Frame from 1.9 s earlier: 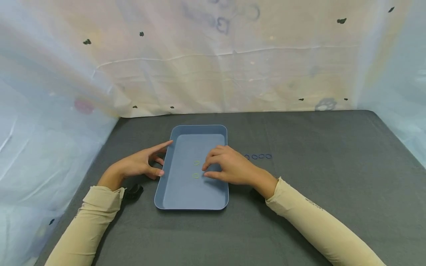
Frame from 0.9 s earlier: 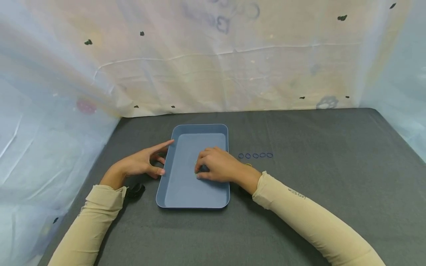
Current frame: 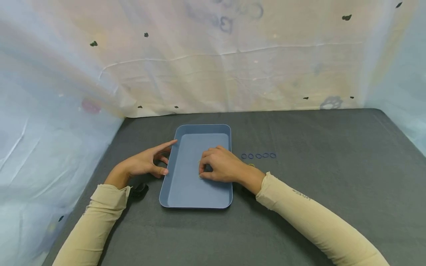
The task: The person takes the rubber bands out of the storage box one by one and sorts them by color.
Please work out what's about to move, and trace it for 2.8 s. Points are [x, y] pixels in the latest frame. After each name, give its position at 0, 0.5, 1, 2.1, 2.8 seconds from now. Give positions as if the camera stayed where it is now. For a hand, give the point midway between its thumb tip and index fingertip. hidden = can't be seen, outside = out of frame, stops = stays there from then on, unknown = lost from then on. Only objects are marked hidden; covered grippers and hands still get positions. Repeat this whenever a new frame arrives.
yellow rubber band: [200, 175] [201, 179] [215, 175] [230, 172] [236, 166]
right hand: [198, 177] [200, 180] [213, 175] [229, 173] [235, 166]

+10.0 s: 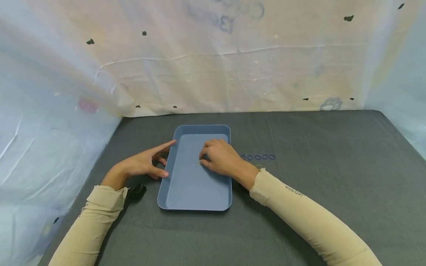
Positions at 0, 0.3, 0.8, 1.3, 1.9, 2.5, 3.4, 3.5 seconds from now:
yellow rubber band: [200, 162] [200, 163] [199, 163] [202, 166] [206, 168] [216, 168] [228, 167] [230, 166]
right hand: [197, 162] [197, 163] [198, 165] [200, 168] [205, 171] [216, 170] [228, 171] [230, 170]

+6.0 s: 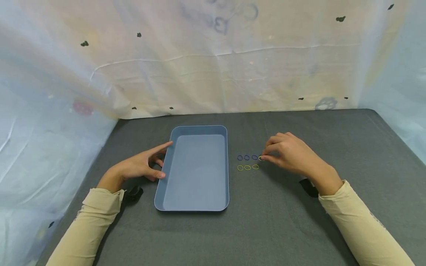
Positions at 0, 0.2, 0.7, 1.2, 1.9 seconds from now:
yellow rubber band: [261, 158] [262, 160] [263, 166] stops
right hand: [261, 160] [262, 162] [263, 168] [262, 168] [268, 148]

